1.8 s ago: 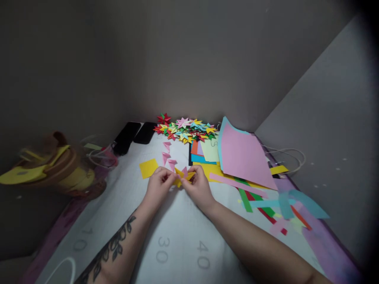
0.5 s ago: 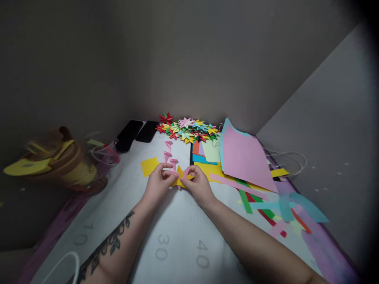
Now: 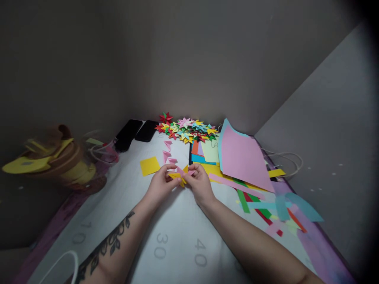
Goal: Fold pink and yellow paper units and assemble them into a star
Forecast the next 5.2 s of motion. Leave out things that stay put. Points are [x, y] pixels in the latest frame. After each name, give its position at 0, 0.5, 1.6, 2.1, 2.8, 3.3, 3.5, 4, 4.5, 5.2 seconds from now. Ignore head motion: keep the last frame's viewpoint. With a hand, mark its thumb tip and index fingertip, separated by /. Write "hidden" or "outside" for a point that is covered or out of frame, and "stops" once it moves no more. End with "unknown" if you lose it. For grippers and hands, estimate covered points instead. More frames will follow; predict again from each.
yellow and pink paper star: [181, 176] [180, 179] [177, 178] [182, 176] [192, 168] [193, 167] [193, 168] [187, 169] stops
folded pink paper unit: [173, 161] [173, 161] [173, 161] [173, 161] [175, 160] [179, 167] [176, 169] [177, 177] stops
left hand: [183, 178]/[176, 167] [180, 177]/[174, 168] [178, 174]/[170, 169] [178, 170]/[172, 166] [174, 162]/[174, 160] [178, 167]/[174, 167] [174, 163]/[169, 164] [175, 174]/[171, 172] [174, 176]/[175, 176] [175, 176]/[175, 176]
right hand: [183, 174]/[190, 169] [181, 177]/[187, 171] [181, 178]/[186, 170] [184, 173]/[189, 168] [195, 165]/[202, 163] [196, 165]/[203, 163] [196, 166]/[203, 163] [189, 168]/[196, 164] [188, 170]/[195, 165] [188, 171]/[194, 166]

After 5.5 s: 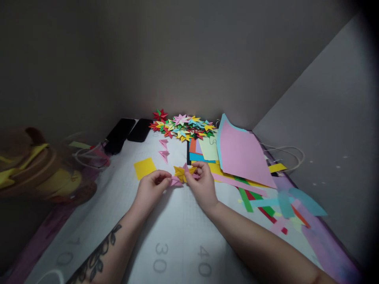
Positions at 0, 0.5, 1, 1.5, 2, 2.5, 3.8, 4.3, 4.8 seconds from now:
right hand: [187, 172]/[193, 166] [183, 174]/[190, 167] [183, 174]/[190, 168] [183, 173]/[190, 167] [184, 172]/[190, 167] [185, 172]/[191, 167] [185, 172]/[190, 169] [183, 175]/[187, 170] [179, 177]/[184, 173]

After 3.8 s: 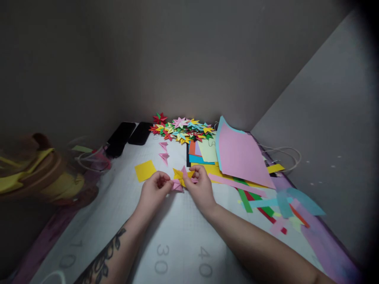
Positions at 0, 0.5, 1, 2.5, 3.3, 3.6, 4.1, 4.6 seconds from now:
yellow and pink paper star: [183, 175] [181, 177] [180, 177] [180, 180] stops
right hand: [185, 174]/[189, 171] [183, 177]/[187, 171] [180, 179]/[184, 174] [178, 180]/[182, 178] stops

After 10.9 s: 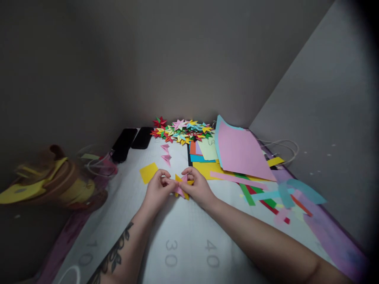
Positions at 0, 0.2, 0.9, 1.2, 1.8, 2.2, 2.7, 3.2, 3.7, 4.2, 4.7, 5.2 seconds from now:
yellow and pink paper star: [182, 185] [182, 185] [180, 186] [181, 183] [181, 183] [181, 180] [178, 181] [184, 177] [183, 176] [183, 179] [182, 181] [182, 182]
folded pink paper unit: [165, 147] [165, 147] [165, 147] [165, 147] [165, 147] [165, 147] [165, 146] [163, 135] [179, 182] [176, 181] stops
left hand: [177, 180]/[169, 177] [173, 175]/[170, 172] [175, 178]/[169, 174] [178, 181]/[173, 173] [177, 178]/[172, 174] [160, 146]/[159, 150] [166, 149]/[164, 144] [164, 137]/[160, 140] [177, 180]/[174, 183] [177, 181]/[171, 183] [177, 181]/[171, 181] [177, 181]/[172, 180]
right hand: [180, 183]/[183, 175] [181, 181]/[184, 174] [181, 181]/[184, 174] [182, 178]/[186, 172] [181, 181]/[185, 173] [182, 180]/[185, 170] [181, 180]/[183, 170] [185, 176]/[188, 167] [185, 174]/[189, 167] [183, 178]/[187, 171] [181, 180]/[185, 174] [180, 180]/[186, 175]

